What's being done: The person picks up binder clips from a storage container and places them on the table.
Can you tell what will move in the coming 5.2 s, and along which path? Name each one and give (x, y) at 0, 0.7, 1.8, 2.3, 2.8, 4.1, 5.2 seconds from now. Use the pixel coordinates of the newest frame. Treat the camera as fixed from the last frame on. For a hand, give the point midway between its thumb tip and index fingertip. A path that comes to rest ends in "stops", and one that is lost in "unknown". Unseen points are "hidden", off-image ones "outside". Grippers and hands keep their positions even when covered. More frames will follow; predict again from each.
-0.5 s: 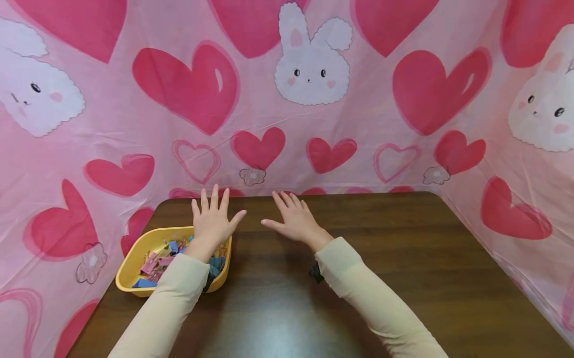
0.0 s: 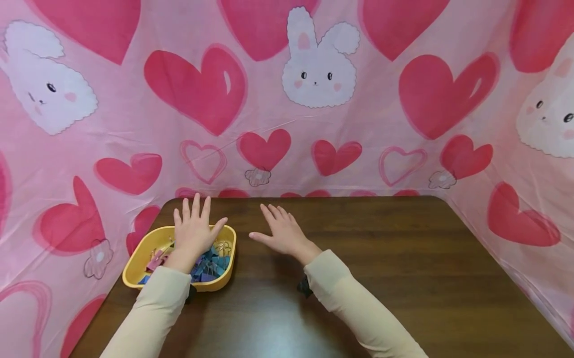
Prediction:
yellow plastic container of clips: (180, 258) (180, 258) (183, 258) (183, 258) (185, 258) (234, 252) (274, 249)
left hand: (214, 210) (180, 226) (157, 246) (156, 247) (158, 246) (205, 239) (244, 239)
right hand: (254, 220) (234, 237) (221, 257) (221, 259) (223, 260) (272, 253) (314, 248)

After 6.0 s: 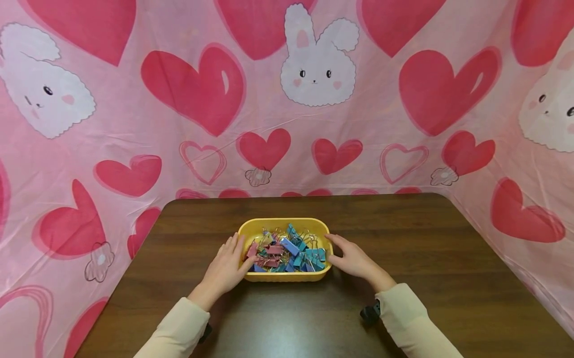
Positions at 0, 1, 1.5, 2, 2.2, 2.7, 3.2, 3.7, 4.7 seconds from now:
blue binder clip: (290, 246) (290, 246) (290, 246) (290, 246) (290, 246) (290, 246) (291, 246) (299, 243) (316, 222)
right hand: (327, 248) (327, 227) (310, 223) (296, 233) (293, 236) (291, 238) (296, 238) (303, 235) (325, 212)

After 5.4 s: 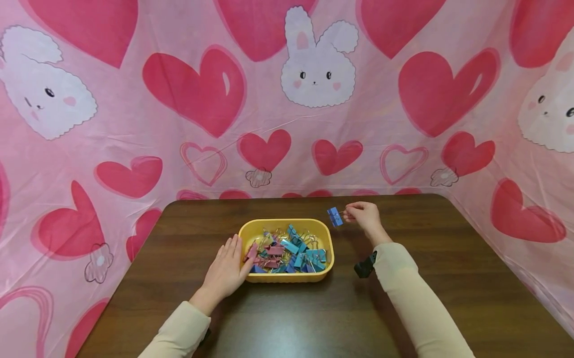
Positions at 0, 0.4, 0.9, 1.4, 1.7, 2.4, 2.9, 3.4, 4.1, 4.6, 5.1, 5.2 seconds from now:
blue binder clip: (335, 217) (338, 221) (340, 227) stops
right hand: (348, 209) (353, 214) (354, 221) (356, 222) (355, 223) (361, 220) (361, 201) (340, 193) (296, 219) (283, 238) (281, 245) (281, 245)

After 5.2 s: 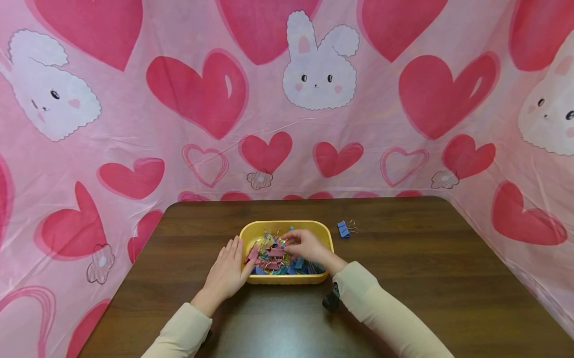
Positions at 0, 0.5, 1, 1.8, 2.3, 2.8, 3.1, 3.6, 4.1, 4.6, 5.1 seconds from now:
pink binder clip: (277, 253) (276, 252) (276, 252) (286, 242) (302, 232) (318, 221) (327, 215) (344, 210) (358, 211) (363, 219) (365, 227)
right hand: (282, 246) (283, 252) (282, 249) (292, 234) (309, 222) (326, 210) (336, 205) (356, 201) (371, 204) (377, 215) (378, 222)

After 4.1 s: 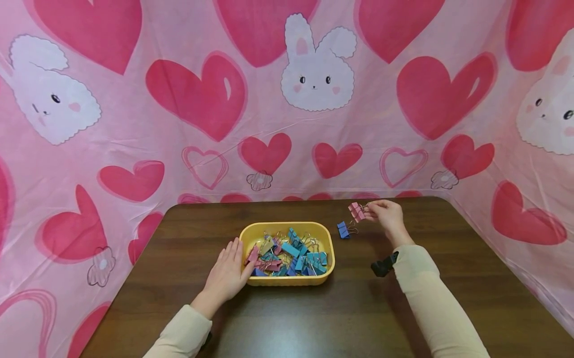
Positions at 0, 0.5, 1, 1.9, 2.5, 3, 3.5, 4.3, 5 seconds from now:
pink binder clip: (357, 212) (363, 220) (364, 228) stops
right hand: (371, 204) (377, 215) (377, 223) (381, 226) (386, 223) (385, 205) (363, 191) (318, 205) (298, 230)

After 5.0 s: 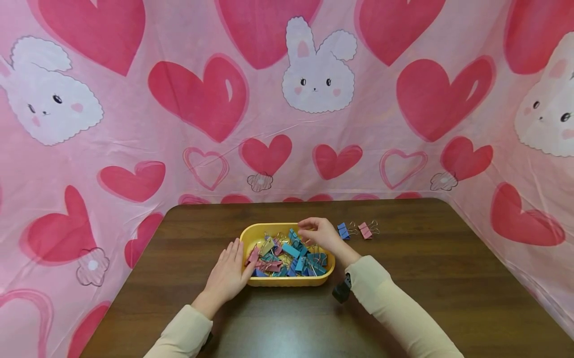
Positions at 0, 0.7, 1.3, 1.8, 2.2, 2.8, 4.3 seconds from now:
teal binder clip: (291, 251) (291, 251) (290, 251) (291, 245) (294, 238) (302, 228) (361, 206)
right hand: (298, 231) (293, 244) (294, 245) (297, 238) (301, 232) (312, 220) (377, 200)

